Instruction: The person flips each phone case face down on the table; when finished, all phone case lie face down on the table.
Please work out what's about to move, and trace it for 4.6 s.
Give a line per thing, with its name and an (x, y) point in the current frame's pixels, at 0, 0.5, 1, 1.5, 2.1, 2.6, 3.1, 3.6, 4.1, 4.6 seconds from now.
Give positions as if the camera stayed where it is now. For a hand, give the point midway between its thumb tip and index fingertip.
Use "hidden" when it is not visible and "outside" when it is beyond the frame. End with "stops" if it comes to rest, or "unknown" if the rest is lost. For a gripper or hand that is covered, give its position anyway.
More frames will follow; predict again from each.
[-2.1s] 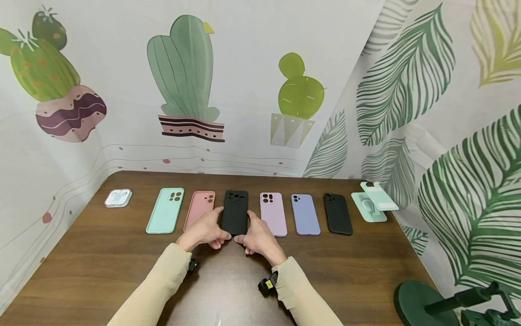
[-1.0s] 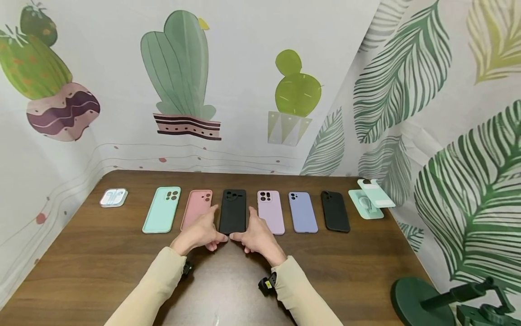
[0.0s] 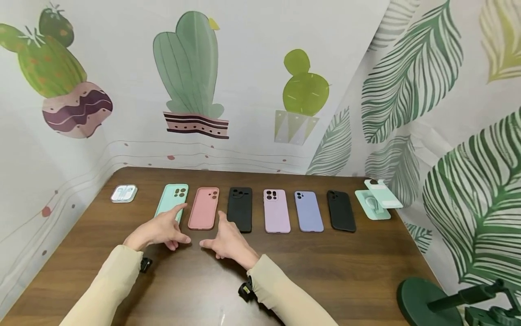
left hand: (188, 223) (192, 220) (189, 221) (192, 219) (194, 218) (195, 219) (200, 216) (204, 216) stops
right hand: (211, 226) (206, 222) stops

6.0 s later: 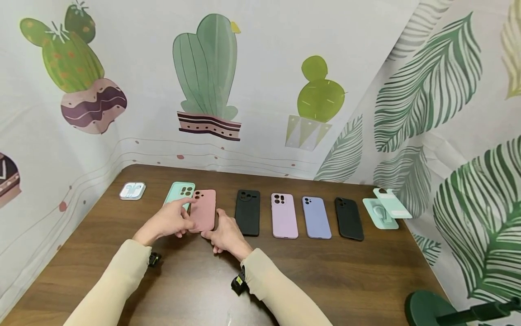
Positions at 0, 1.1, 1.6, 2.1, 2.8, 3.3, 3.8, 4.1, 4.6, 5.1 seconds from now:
left hand: (196, 215) (197, 221) (197, 220) (182, 226) (155, 220) (160, 216) (165, 213) (165, 215) (164, 216) (168, 212)
right hand: (211, 222) (211, 223) (212, 224) (209, 225) (174, 228) (175, 222) (177, 219) (178, 217) (173, 219) (173, 217)

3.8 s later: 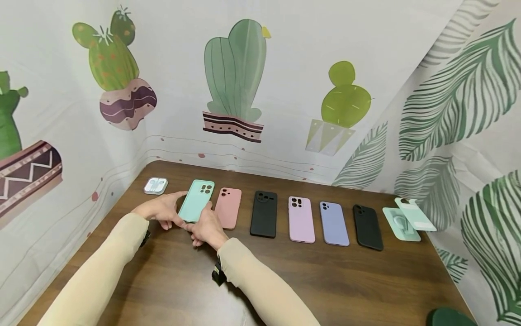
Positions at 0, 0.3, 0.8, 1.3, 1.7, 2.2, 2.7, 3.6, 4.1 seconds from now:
left hand: (186, 209) (186, 211) (185, 211) (190, 208) (191, 211) (189, 212) (190, 210) (182, 195) (178, 197)

